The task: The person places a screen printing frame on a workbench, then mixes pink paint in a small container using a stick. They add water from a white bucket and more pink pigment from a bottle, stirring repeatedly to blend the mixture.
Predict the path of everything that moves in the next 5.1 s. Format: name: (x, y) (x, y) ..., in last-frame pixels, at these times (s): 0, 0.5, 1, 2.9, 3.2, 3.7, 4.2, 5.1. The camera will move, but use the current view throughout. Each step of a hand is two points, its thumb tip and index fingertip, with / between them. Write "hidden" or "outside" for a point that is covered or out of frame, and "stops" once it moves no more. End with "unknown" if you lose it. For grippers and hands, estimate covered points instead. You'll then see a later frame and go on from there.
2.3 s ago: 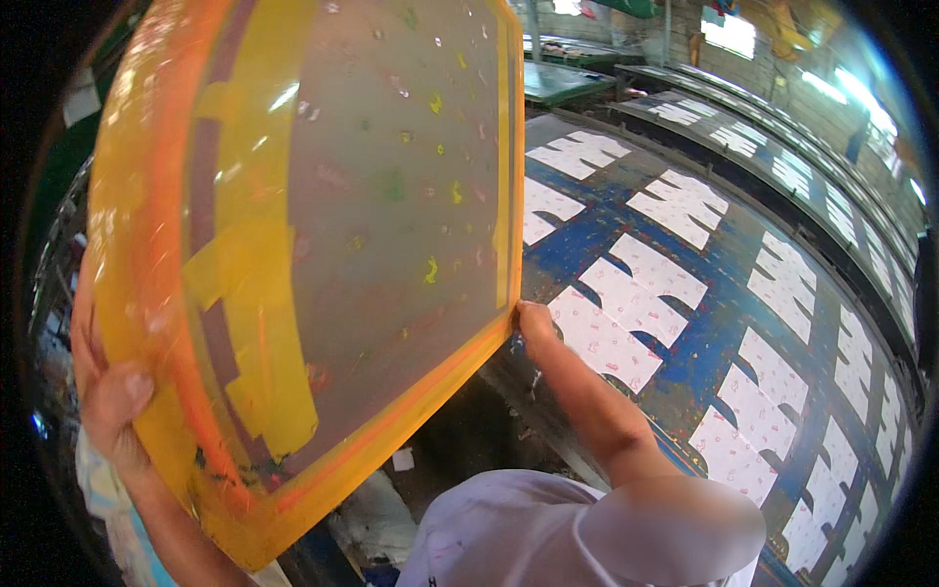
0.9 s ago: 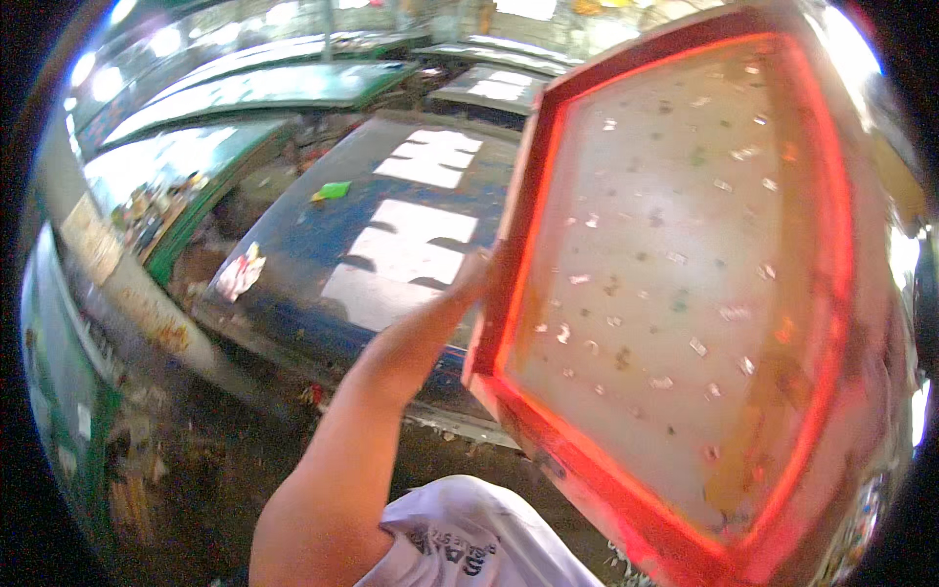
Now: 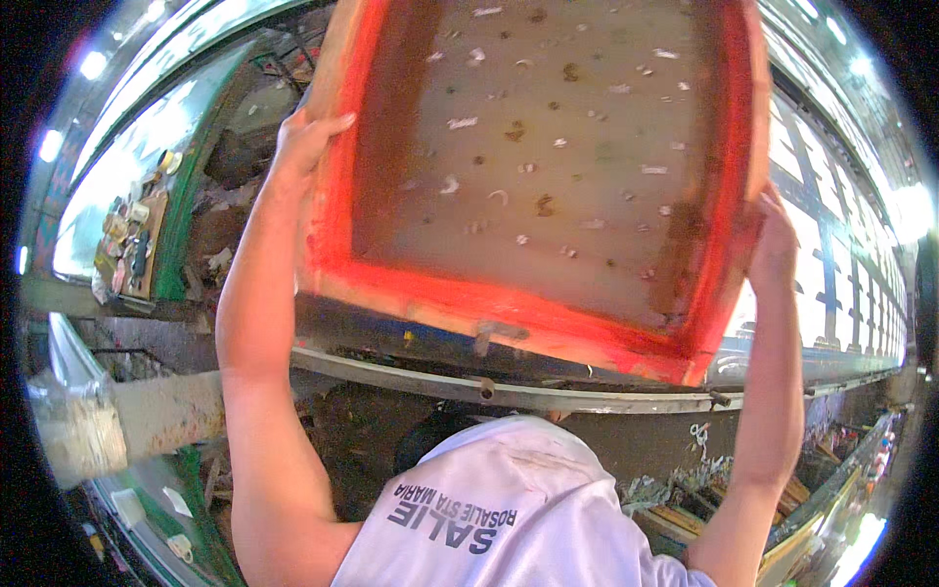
wooden screen printing frame: (536, 147) (503, 189) (499, 209) (490, 212) (496, 204) stops
left hand: (351, 117)/(340, 100) (342, 189)/(334, 173) (345, 208)/(337, 193) (347, 187)/(329, 153) (505, 192)/(509, 146) (528, 195)/(522, 156) (521, 189)/(517, 153) (671, 192)/(678, 174)
right hand: (762, 196)/(747, 170) (675, 212)/(672, 190) (654, 242)/(667, 208) (652, 345)/(670, 316) (654, 346)/(665, 323) (634, 356)/(637, 339) (638, 403)/(640, 388) (747, 522)/(762, 522)

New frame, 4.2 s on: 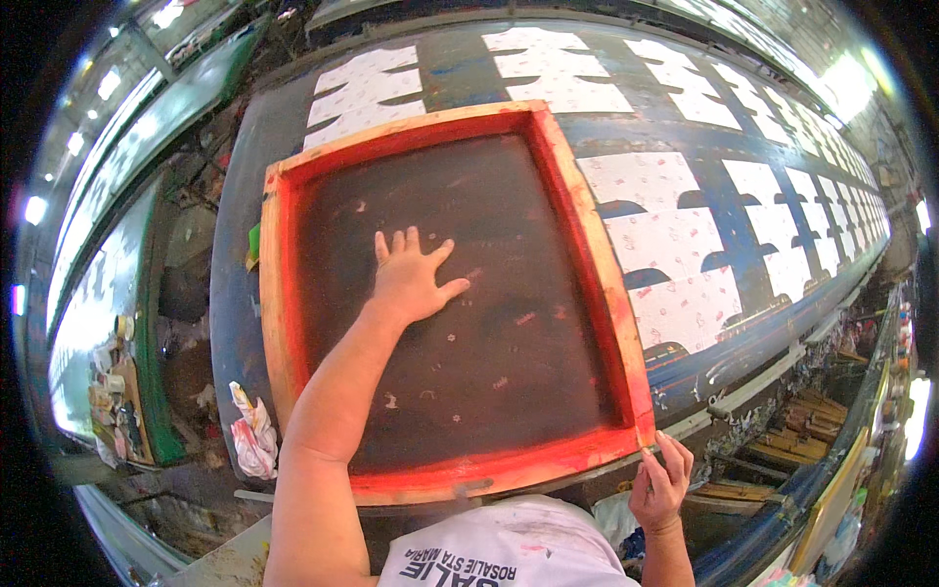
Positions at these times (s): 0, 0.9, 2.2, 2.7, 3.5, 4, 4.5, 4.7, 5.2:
left hand: (462, 284)/(446, 243) (622, 228)/(624, 204) (860, 268)/(869, 261) (864, 237)/(868, 231) (884, 254)/(887, 245) (892, 272)/(896, 262) (895, 333)/(899, 332) (896, 339)/(900, 341) (900, 323)/(905, 327)
right hand: (646, 464)/(644, 452) (791, 494)/(805, 489) unknown

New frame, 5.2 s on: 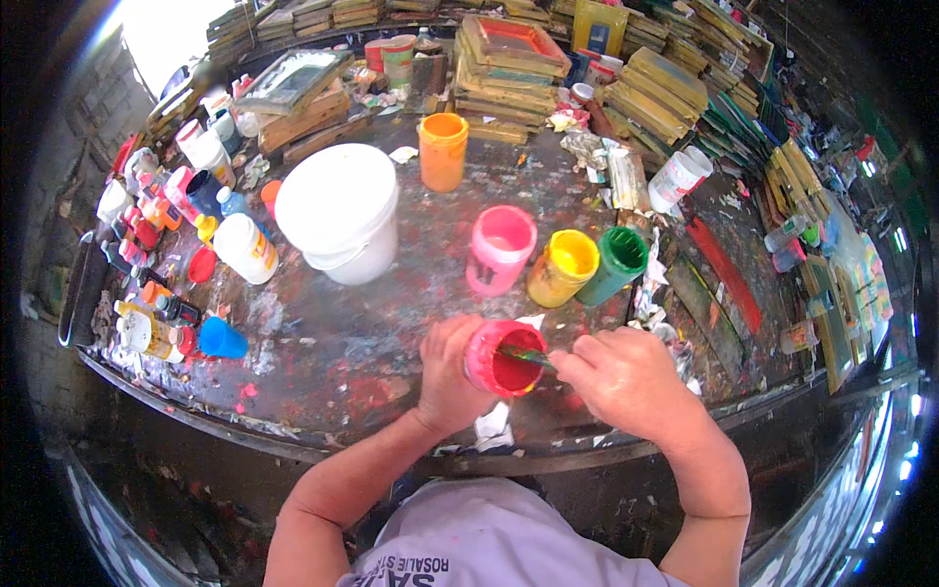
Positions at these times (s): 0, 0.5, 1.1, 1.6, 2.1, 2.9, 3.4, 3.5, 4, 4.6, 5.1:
red paint jar: (502, 360) (359, 345) (335, 325) (338, 327) (287, 301) stops
red-coated stirring stick: (531, 357) (368, 371) (399, 359) (387, 343) (286, 252) stops
pink paint jar: (500, 251) (500, 251) (500, 251) (500, 251) (500, 251) (513, 284) (499, 362) (489, 372) (486, 420) (493, 442) (495, 441)
long wooden stirring stick: (540, 359) (540, 359) (540, 359) (540, 359) (540, 359) (629, 369) (550, 361) (547, 368) (541, 424) (557, 454) (559, 434)
left hand: (509, 374)/(482, 322) (396, 360)/(346, 305) (374, 342)/(327, 295) (378, 347)/(329, 300) (320, 328)/(271, 305) (522, 304)/(492, 247) (510, 381)/(480, 325) (505, 394)/(474, 338) (505, 446)/(489, 385) (503, 466)/(500, 408) (501, 467)/(499, 408)
right hand: (574, 378)/(573, 367) (463, 403)/(435, 379) (522, 410)/(496, 389) (446, 347)/(449, 325) (588, 381)/(582, 359) (697, 420)/(703, 407) (642, 382)/(639, 369) (633, 386)/(638, 378) (613, 462)/(550, 449) (646, 534)/(562, 507) (636, 517)/(556, 490)

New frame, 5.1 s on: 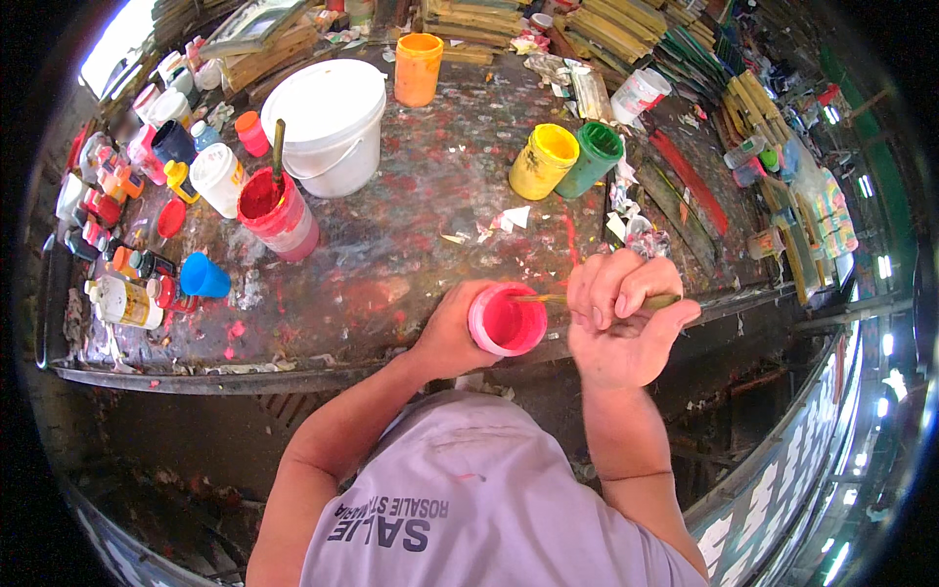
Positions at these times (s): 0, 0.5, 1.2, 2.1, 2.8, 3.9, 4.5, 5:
pink paint jar: (508, 320) (506, 321) (511, 285) (543, 267) stops
long wooden stirring stick: (572, 299) (572, 323) (602, 311) (602, 266) stops
white plastic bucket: (327, 138) (327, 138) (327, 138) (327, 138) (383, 145) (409, 230) (442, 244) (395, 233)
round white bucket lid: (323, 104) (323, 104) (323, 104) (323, 104) (382, 116) (465, 104) (778, 225) (616, 248)
left hand: (514, 354)/(504, 289) (515, 354)/(503, 286) (518, 321)/(506, 247) (307, 177)/(316, 178) (352, 182)/(353, 165) (351, 231)/(359, 236) (371, 210)/(373, 201) (340, 233)/(343, 221)
right hand: (693, 308)/(606, 310) (676, 312)/(592, 335) (757, 382)/(653, 355) (743, 271)/(713, 230) (780, 285)/(781, 268) (533, 198)/(535, 163) (793, 288)/(792, 274) (654, 279)/(660, 272)

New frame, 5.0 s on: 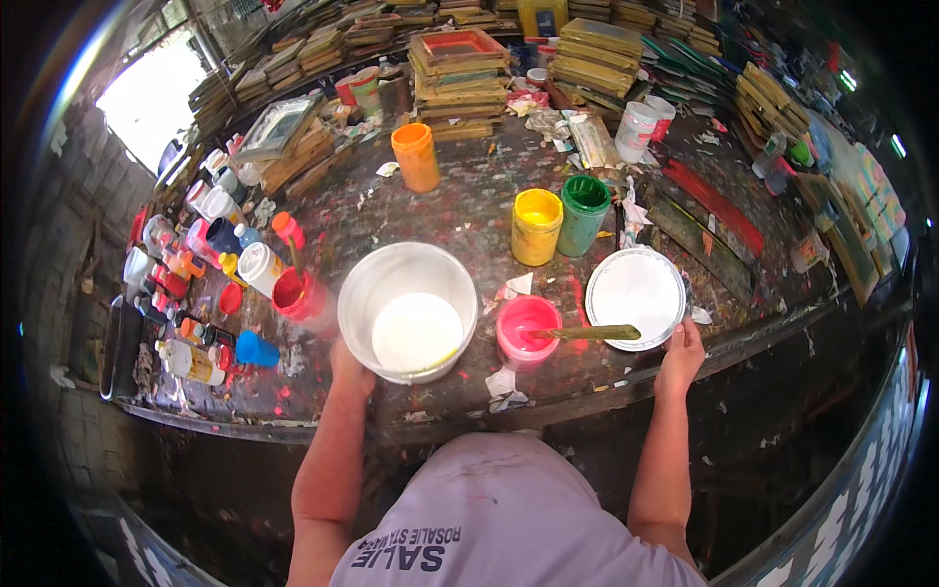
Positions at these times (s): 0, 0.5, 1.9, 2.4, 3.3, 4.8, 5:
long wooden stirring stick: (582, 333) (580, 334) (584, 316) (590, 318) (612, 320) (617, 322) (605, 316)
white plastic bucket: (408, 313) (421, 311) (505, 253) (548, 262) (578, 273) (484, 272) (478, 269)
left hand: (361, 315)/(367, 304) (377, 308)/(377, 296) (384, 211)/(404, 172) (410, 227)/(439, 182) (426, 232)/(462, 191) (356, 227)/(363, 196) (375, 233)/(378, 206)
right hand: (679, 324)/(687, 314) (575, 344)/(581, 297) (606, 313)/(612, 299) (609, 321)/(624, 309) (637, 320)/(651, 308) (637, 318)/(646, 307) (618, 313)/(626, 301)

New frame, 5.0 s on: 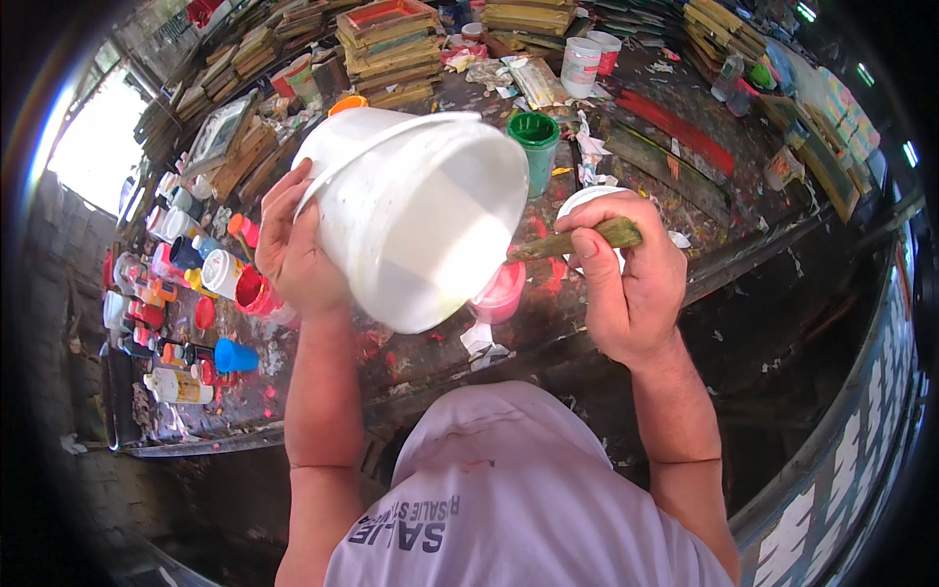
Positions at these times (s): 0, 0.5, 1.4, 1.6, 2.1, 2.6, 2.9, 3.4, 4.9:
long wooden stirring stick: (563, 244) (545, 251) (564, 267) (564, 267) (564, 267) (564, 267) (564, 267) (564, 267) (523, 240)
white plastic bucket: (411, 214) (362, 178) (338, 207) stops
round white bucket lid: (593, 207) (593, 207) (615, 244) (616, 240) (545, 39) (332, 172) (330, 178) (324, 187) (324, 187)
left hand: (311, 206)/(310, 179) (316, 221)/(313, 202) (312, 245)/(316, 240) (317, 274)/(324, 271) (346, 314)/(342, 300) (361, 370)/(339, 360) (365, 372)/(346, 362) (383, 367)/(337, 333) (525, 307)/(471, 257)
right hand: (571, 232)/(578, 218) (537, 241)/(540, 227) (657, 256)/(663, 247) (663, 245)/(662, 242) (608, 40)/(603, 11) (345, 216)/(335, 193) (340, 236)/(330, 212) (512, 103)/(491, 54) (518, 206)/(486, 245)

